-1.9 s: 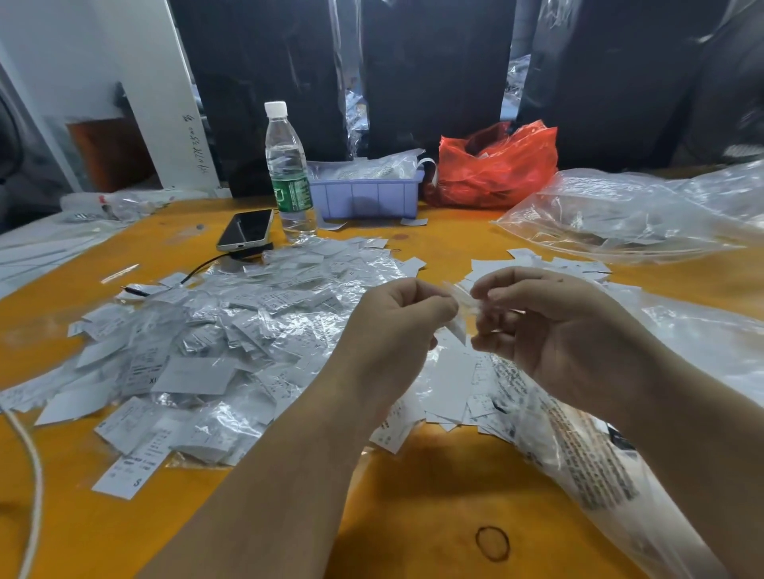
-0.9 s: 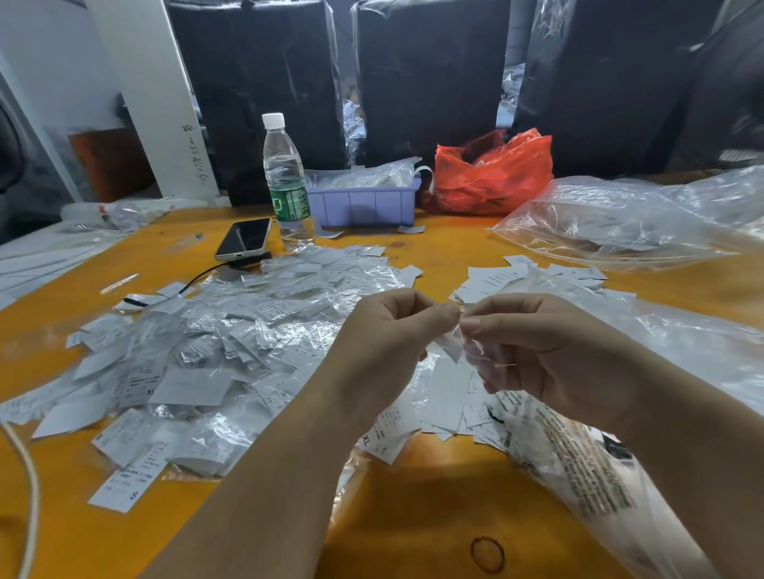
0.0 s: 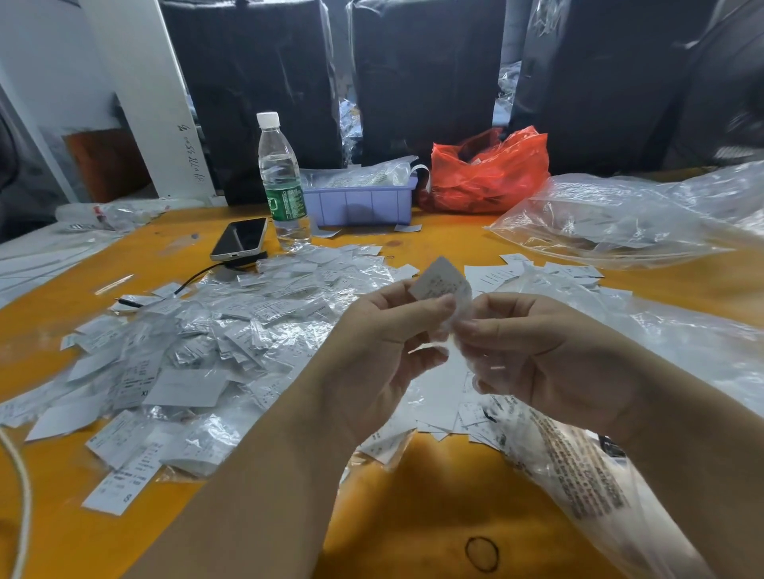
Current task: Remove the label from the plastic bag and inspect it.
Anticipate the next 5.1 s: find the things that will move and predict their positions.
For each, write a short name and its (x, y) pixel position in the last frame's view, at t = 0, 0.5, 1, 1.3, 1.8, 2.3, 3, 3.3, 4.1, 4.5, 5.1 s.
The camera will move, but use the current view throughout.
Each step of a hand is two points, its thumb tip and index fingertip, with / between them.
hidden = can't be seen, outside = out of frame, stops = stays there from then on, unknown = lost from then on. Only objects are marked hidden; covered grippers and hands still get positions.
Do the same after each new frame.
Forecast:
white size L label: (439, 284) (398, 278) (411, 289) (419, 289) (437, 296) (443, 296) (442, 293) (445, 295) (445, 306) (451, 306) (480, 282)
small clear plastic sleeve: (474, 334) (465, 334) (485, 349) (484, 355) (478, 360) (474, 360) (463, 332) (462, 333) (460, 342) (456, 348) (465, 331)
left hand: (465, 308)/(464, 292) (393, 259)/(399, 263) (412, 270)/(412, 274) (420, 270)/(413, 282) (440, 281)/(424, 299) (444, 288)/(430, 306) (447, 306)/(442, 295) (448, 307)/(447, 297) (449, 322)/(448, 307) (453, 320)/(448, 301) (474, 319)/(458, 329)
right hand: (457, 337)/(471, 338) (465, 331)/(489, 335) (460, 335)/(472, 343) (444, 347)/(454, 345) (434, 351)/(444, 350) (447, 342)/(434, 341) (449, 330)/(442, 325) (444, 337)/(442, 316) (456, 344)/(435, 320) (451, 349)/(432, 317) (464, 313)/(451, 306)

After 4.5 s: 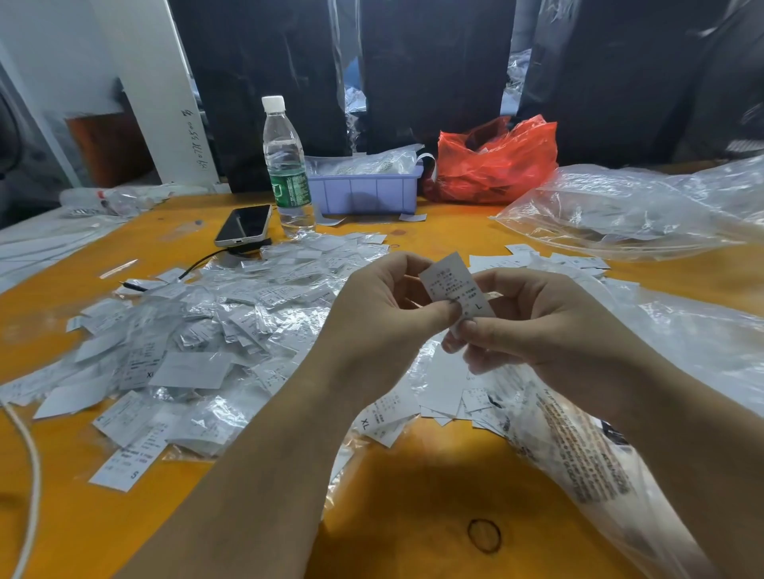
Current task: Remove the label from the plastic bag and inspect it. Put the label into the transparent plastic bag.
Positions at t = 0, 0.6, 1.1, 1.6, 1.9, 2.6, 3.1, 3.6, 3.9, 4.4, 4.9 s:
white size L label: (457, 291) (488, 268) (495, 263) (482, 274) (471, 293) (389, 299) hidden hidden hidden hidden hidden
small clear plastic sleeve: (462, 333) (471, 317) (465, 321) (458, 313) (456, 315) (391, 303) hidden hidden hidden hidden hidden
white size S label: hidden hidden hidden hidden hidden hidden hidden (450, 340) (454, 305) (468, 317) (479, 326)
large clear bag with printed text: (605, 437) (605, 437) (605, 437) (605, 437) (605, 437) (605, 437) (605, 437) (605, 437) (605, 437) (605, 437) (684, 447)
left hand: (460, 306)/(454, 286) (481, 305)/(464, 315) (448, 287)/(451, 293) (457, 298)/(458, 309) (464, 307)/(465, 313) (405, 303)/(414, 292) (357, 309)/(344, 271) (437, 291)/(434, 319) (458, 314)/(461, 325) (465, 308)/(466, 326) (479, 321)/(479, 337)
right hand: (457, 334)/(438, 303) (470, 299)/(457, 292) (481, 295)/(463, 293) (479, 291)/(460, 300) (480, 290)/(469, 300) (453, 345)/(450, 340) (431, 407)/(431, 370) (458, 324)/(464, 340) (479, 297)/(476, 314) (525, 321)/(504, 331) (589, 406)/(594, 413)

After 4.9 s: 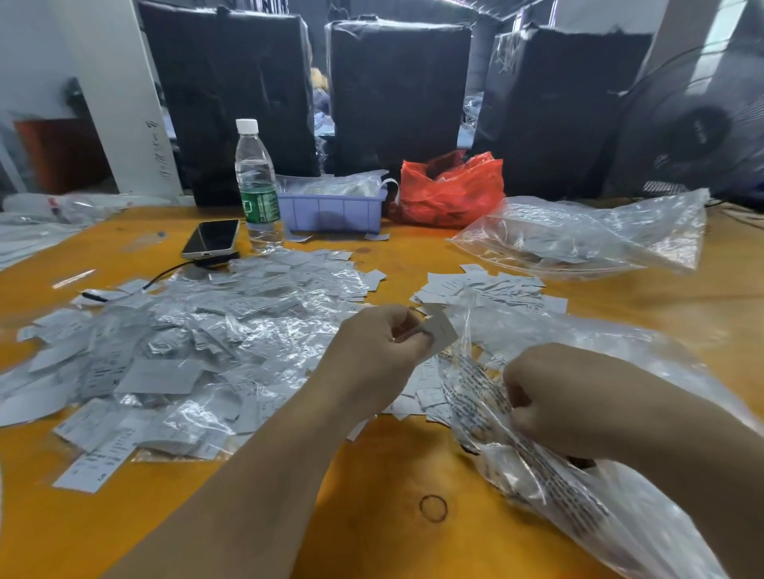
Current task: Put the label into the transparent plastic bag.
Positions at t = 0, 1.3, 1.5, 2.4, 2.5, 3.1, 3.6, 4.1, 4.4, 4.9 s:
white size S label: (432, 333) (477, 386) (476, 386) (479, 387) (480, 387) (476, 389) (419, 307) hidden hidden hidden
small clear plastic sleeve: hidden hidden hidden hidden hidden hidden (480, 308) (408, 307) (407, 311) (415, 314)
large clear bag with printed text: (585, 424) (592, 429) (597, 429) (591, 426) (592, 422) (597, 422) (519, 407) stops
left hand: (432, 328)/(432, 342) (473, 378)/(468, 393) (472, 377)/(467, 392) (474, 378)/(474, 392) (472, 378)/(473, 392) (474, 378)/(473, 393) (411, 303)/(418, 288) (405, 282)/(415, 311) (393, 296)/(398, 309) (417, 307)/(414, 318)
right hand: (522, 400)/(527, 406) (543, 423)/(547, 436) (550, 422)/(537, 439) (508, 416)/(514, 412) (507, 412)/(511, 388) (508, 413)/(491, 419) (483, 313)/(486, 303) (406, 301)/(408, 280) (421, 323)/(416, 287) (421, 334)/(409, 324)

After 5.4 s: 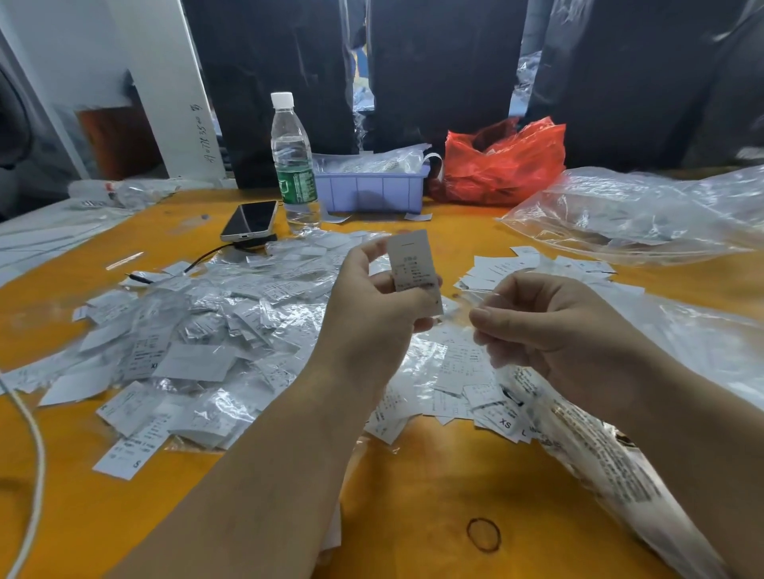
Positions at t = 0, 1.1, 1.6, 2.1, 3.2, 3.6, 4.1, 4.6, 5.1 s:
white size S label: (414, 272) (416, 270) (436, 280) (448, 270) (440, 265) (433, 259) (438, 263) (446, 268) (457, 278)
small clear plastic sleeve: (483, 308) (468, 314) (471, 322) (481, 320) (490, 339) (495, 334) (494, 334) (494, 337) (492, 327)
left hand: (437, 295)/(409, 241) (443, 269)/(432, 255) (466, 283)/(455, 267) (458, 284)/(464, 289) (445, 276)/(457, 279) (439, 273)/(449, 272) (445, 277)/(455, 279) (453, 280)/(464, 280) (465, 287)/(474, 294)
right hand: (477, 331)/(481, 328) (469, 334)/(466, 340) (464, 336)/(462, 339) (478, 314)/(472, 327) (471, 322)/(471, 334) (475, 315)/(473, 336) (476, 318)/(473, 339) (461, 319)/(471, 336) (482, 310)/(474, 319)

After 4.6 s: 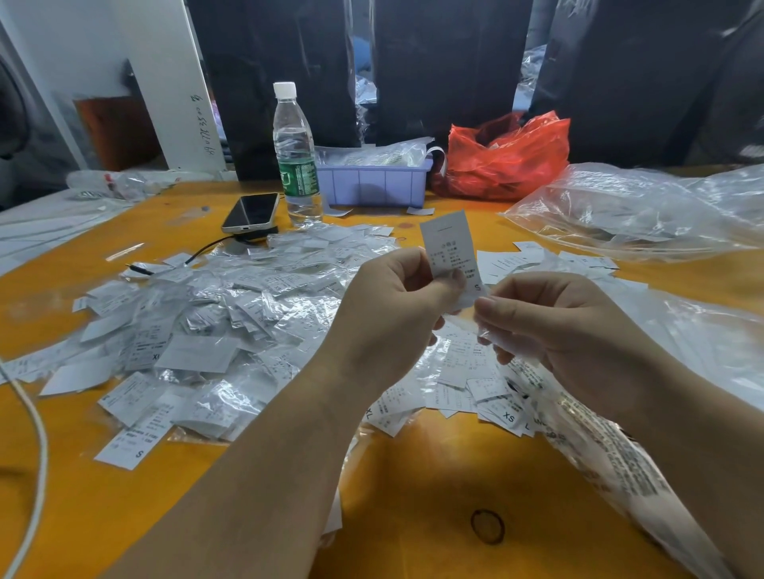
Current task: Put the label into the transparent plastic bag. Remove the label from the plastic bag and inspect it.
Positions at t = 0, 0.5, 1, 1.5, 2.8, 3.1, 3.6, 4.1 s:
white size S label: (452, 260) (464, 271) (483, 294) (507, 312) hidden hidden hidden hidden
small clear plastic sleeve: (501, 330) (499, 320) (494, 312) (511, 319) hidden hidden hidden hidden
white paper label: hidden hidden hidden hidden hidden hidden (475, 341) (494, 334)
large clear bag with printed text: (620, 427) (620, 427) (620, 427) (620, 427) (620, 427) (620, 427) (710, 456) (716, 456)
left hand: (459, 273)/(471, 273) (471, 280)/(480, 287) (464, 291)/(465, 304) (467, 275)/(480, 285) (449, 331)/(452, 308) (485, 379)/(467, 360) (472, 344)/(457, 350) (492, 340)/(496, 354)
right hand: (467, 311)/(477, 329) (489, 303)/(481, 312) (481, 302)/(479, 312) (489, 298)/(481, 307) (485, 269)/(486, 303) (488, 229)/(504, 268) (562, 426)/(575, 374) (633, 443)/(567, 389)

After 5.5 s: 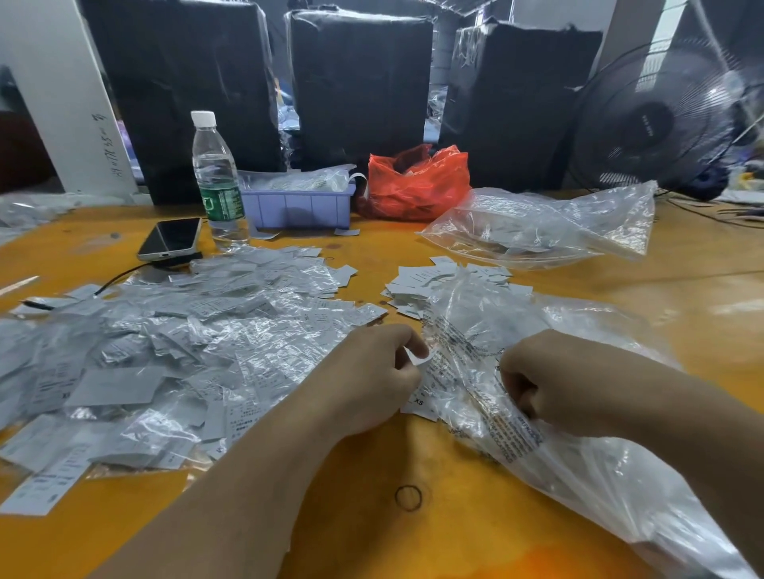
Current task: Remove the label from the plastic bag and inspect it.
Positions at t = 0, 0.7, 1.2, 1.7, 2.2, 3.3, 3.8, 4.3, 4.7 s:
white paper label: (417, 356) (422, 355) (422, 358) (421, 360) (426, 361) (435, 362) (434, 362) (432, 367) (412, 352)
large clear bag with printed text: (559, 406) (565, 410) (563, 403) (567, 403) (572, 405) (601, 398) (611, 408) (597, 401) (576, 405)
left hand: (416, 361)/(431, 353) (419, 363)/(440, 348) (423, 362)/(442, 349) (423, 363)/(441, 353) (426, 366)/(446, 353) (436, 373)/(467, 321) (431, 371)/(465, 326) (420, 350)/(452, 311) (392, 328)/(415, 349)
right hand: (542, 393)/(527, 407) (555, 392)/(519, 373) (531, 398)/(546, 414) (491, 392)/(500, 407) (536, 409)/(532, 433) (496, 421)/(497, 408) (507, 390)/(497, 391) (509, 358)/(513, 385) (491, 318)/(500, 345)

